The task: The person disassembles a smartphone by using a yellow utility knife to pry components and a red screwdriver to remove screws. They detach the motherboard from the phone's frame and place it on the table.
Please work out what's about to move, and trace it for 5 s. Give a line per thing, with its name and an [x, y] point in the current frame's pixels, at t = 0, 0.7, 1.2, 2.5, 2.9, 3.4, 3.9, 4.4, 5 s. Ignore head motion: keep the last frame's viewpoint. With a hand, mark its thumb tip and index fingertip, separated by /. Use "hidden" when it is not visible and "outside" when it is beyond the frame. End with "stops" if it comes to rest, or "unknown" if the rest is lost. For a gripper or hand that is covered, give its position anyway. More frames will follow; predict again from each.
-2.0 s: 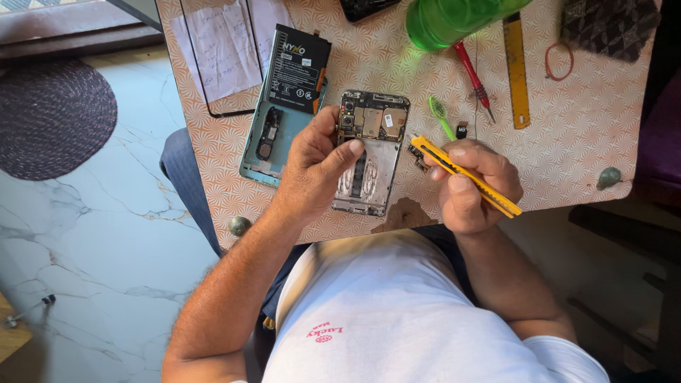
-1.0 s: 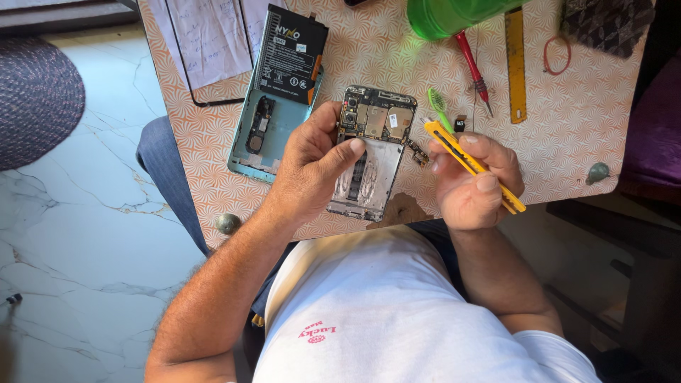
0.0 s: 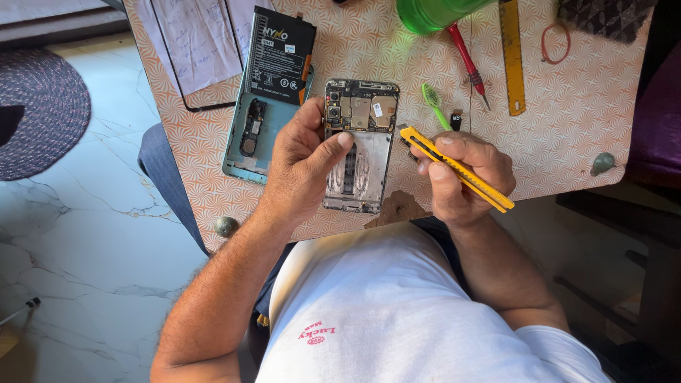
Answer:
yellow utility knife: [456, 168] [455, 167] [456, 166] [459, 140] [454, 152] [453, 133] [451, 134] [453, 136] [446, 151]
right hand: [441, 163]/[447, 141] [439, 160]/[446, 141] [440, 160]/[445, 142] [452, 141]/[439, 124] [440, 153]/[439, 135] [448, 141]/[436, 120] [448, 141]/[435, 119] [449, 145]/[439, 130] [412, 156]/[424, 137]

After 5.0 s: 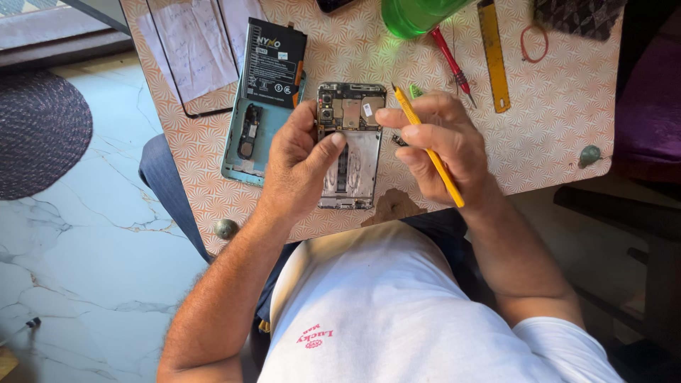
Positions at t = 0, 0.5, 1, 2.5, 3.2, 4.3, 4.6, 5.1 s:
opened smartphone frame with motherboard: [350, 146] [349, 141] [354, 144] [356, 153] [356, 152] [357, 156] [358, 160] [358, 149]
yellow utility knife: [429, 147] [433, 152] [473, 161] [472, 115] [462, 117] [455, 121] [454, 127] [483, 115]
left hand: [343, 137]/[343, 112] [336, 134]/[341, 106] [344, 136]/[348, 110] [345, 141]/[353, 117] [346, 140]/[354, 114] [348, 142]/[356, 120] [351, 146]/[359, 119] [348, 141]/[349, 118]
right hand: [397, 154]/[406, 134] [400, 163]/[415, 140] [447, 151]/[447, 138] [454, 127]/[445, 119] [449, 124]/[440, 116] [448, 132]/[435, 128] [450, 143]/[437, 139] [476, 121]/[458, 104]

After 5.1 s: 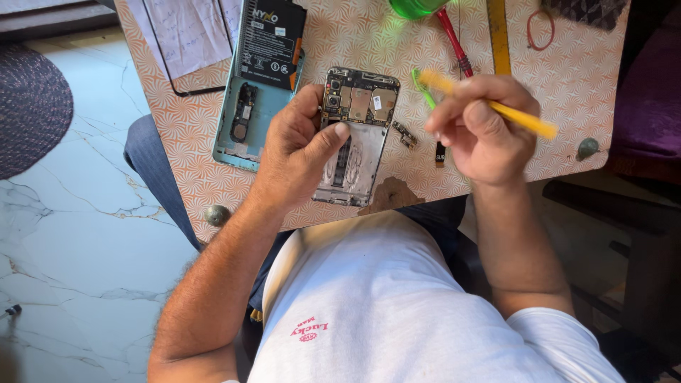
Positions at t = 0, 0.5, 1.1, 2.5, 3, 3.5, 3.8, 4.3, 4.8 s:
yellow utility knife: [487, 104] [438, 99] [438, 98] [453, 123] [435, 135] [437, 135] [437, 135] [433, 137] [431, 139]
right hand: [480, 110]/[462, 92] [387, 114]/[410, 81] [395, 115]/[413, 77] [401, 124]/[435, 102] [392, 132]/[419, 120] [392, 133]/[419, 121] [393, 132]/[417, 118] [393, 132]/[415, 120] [392, 133]/[414, 124]

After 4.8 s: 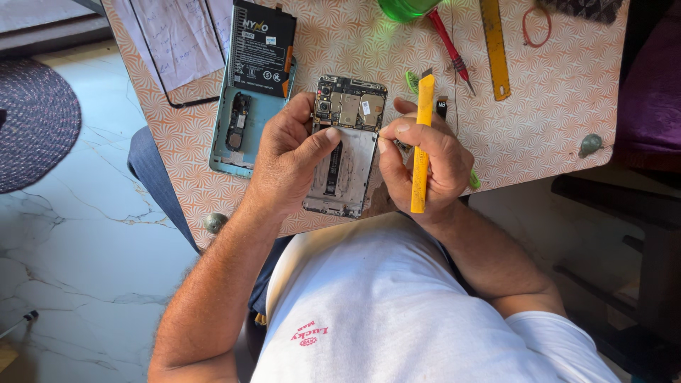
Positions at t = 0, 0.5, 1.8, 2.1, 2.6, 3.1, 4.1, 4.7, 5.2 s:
opened smartphone frame with motherboard: [345, 146] [348, 145] [344, 141] [341, 140] [343, 149] [345, 143] [352, 159] stops
yellow utility knife: [422, 143] [436, 144] [480, 142] [468, 132] stops
red screwdriver: [451, 49] [451, 49] [451, 49] [451, 49] [451, 49] [451, 49] [505, 104] [481, 137] [478, 135]
left hand: [338, 132]/[340, 110] [340, 132]/[343, 110] [337, 131]/[338, 103] [334, 130]/[335, 105] [331, 137]/[340, 109] [334, 137]/[342, 106] [337, 153]/[349, 119] stops
right hand: [384, 137]/[403, 129] [392, 138]/[418, 130] [465, 140]/[463, 128] [478, 119]/[458, 119] [441, 152]/[459, 144] [459, 98]/[478, 78] [525, 120]/[530, 89] [514, 157]/[528, 120] [506, 161]/[529, 122]

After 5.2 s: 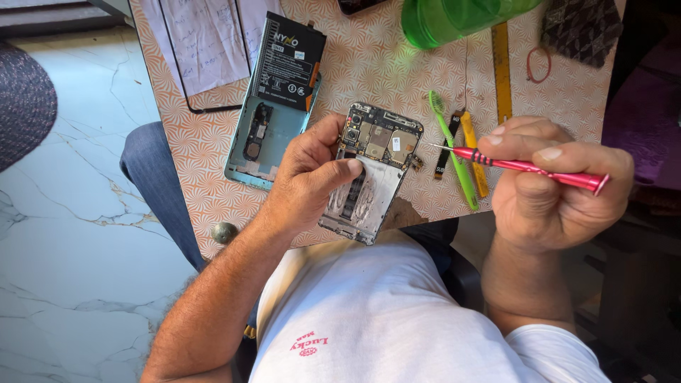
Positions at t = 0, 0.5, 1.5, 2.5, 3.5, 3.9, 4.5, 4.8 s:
red screwdriver: [521, 167] [511, 169] [498, 169] [485, 164] [482, 155] stops
right hand: [533, 190]/[553, 156] [518, 185]/[539, 160] [514, 185]/[530, 155] [503, 179]/[517, 149] [499, 171]/[515, 143] [500, 170]/[513, 142] stops

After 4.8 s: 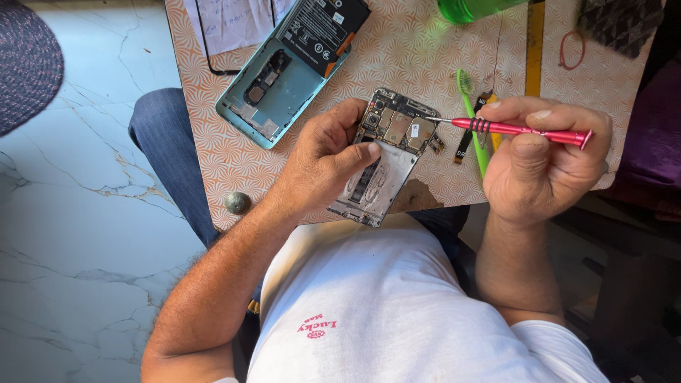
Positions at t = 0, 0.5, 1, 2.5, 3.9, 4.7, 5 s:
red screwdriver: [514, 130] [512, 129] [509, 128] [476, 150] [513, 136] [525, 134] [522, 133]
left hand: [379, 150]/[390, 121] [361, 158]/[389, 119] [361, 158]/[389, 123] [368, 143]/[394, 119] stops
right hand: [530, 143]/[544, 117] [528, 141]/[542, 118] [526, 140]/[538, 117] [485, 163]/[499, 140] [528, 148]/[544, 127] [544, 145]/[557, 125] [538, 139]/[552, 123]

